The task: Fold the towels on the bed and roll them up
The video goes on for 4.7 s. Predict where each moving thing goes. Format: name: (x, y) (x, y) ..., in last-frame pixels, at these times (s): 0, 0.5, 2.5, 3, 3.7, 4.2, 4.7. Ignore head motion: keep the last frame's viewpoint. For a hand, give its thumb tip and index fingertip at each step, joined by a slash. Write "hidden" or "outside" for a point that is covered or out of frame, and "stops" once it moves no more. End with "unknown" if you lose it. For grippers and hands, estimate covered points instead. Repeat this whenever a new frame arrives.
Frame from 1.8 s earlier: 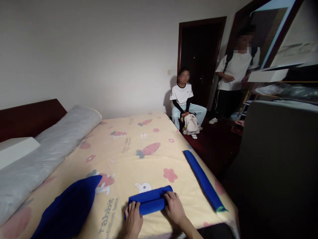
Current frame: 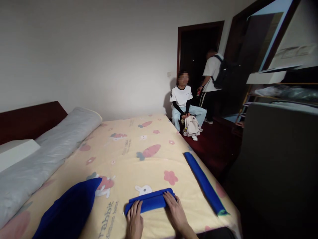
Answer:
blue towel: (151, 201) (150, 207) (156, 204) (162, 201) (196, 166) (196, 177) (195, 178)
left hand: (136, 216)/(141, 201) (139, 213)/(141, 201) (159, 218)/(158, 219) (161, 220)/(155, 209) (161, 225)/(158, 205) (160, 224)/(159, 206) (115, 193)/(115, 190)
right hand: (171, 207)/(162, 194) (166, 205)/(160, 193) (156, 209)/(151, 198) (158, 203)/(155, 189) (197, 170)/(193, 165) (203, 199)/(197, 191) (199, 199)/(196, 192)

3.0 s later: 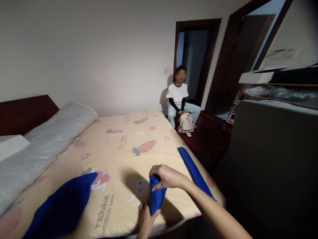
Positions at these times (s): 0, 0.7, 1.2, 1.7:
blue towel: (157, 193) (189, 160) (189, 170) (188, 171)
left hand: (155, 210)/(150, 200) (156, 214)/(153, 196) (155, 214)/(153, 198) (111, 187)/(111, 184)
right hand: (153, 193)/(151, 181) (190, 163)/(186, 159) (194, 189)/(189, 183) (190, 190)/(188, 183)

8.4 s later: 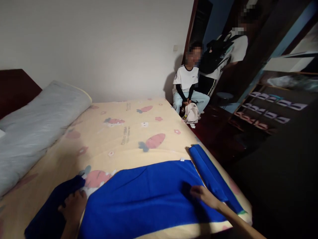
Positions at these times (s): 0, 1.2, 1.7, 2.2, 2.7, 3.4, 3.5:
blue towel with white tag: (149, 197) hidden (150, 189) stops
right hand: (190, 192)/(191, 194) (182, 169)/(184, 161) (182, 169)/(184, 161) (182, 168)/(184, 161) (158, 177)/(156, 168) (176, 167)/(177, 160) (171, 180)/(170, 170)

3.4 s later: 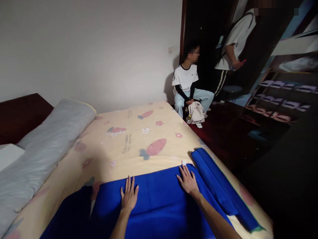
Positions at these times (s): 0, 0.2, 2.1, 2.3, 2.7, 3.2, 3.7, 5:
left hand: (137, 187)/(134, 178) (150, 203)/(149, 189) (128, 222)/(127, 208) (155, 221)/(151, 206) (156, 224)/(151, 208) (156, 224)/(151, 208) (157, 225)/(151, 209) (172, 229)/(167, 211)
right hand: (178, 175)/(180, 167) (172, 191)/(172, 179) (174, 221)/(173, 204) (162, 230)/(162, 211) outside/(159, 231) outside/(160, 228) (193, 224)/(195, 207) (208, 210)/(207, 197)

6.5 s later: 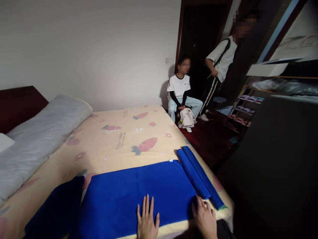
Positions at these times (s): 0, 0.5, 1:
right hand: (194, 204)/(195, 196) (166, 174)/(168, 166) (165, 168)/(167, 162)

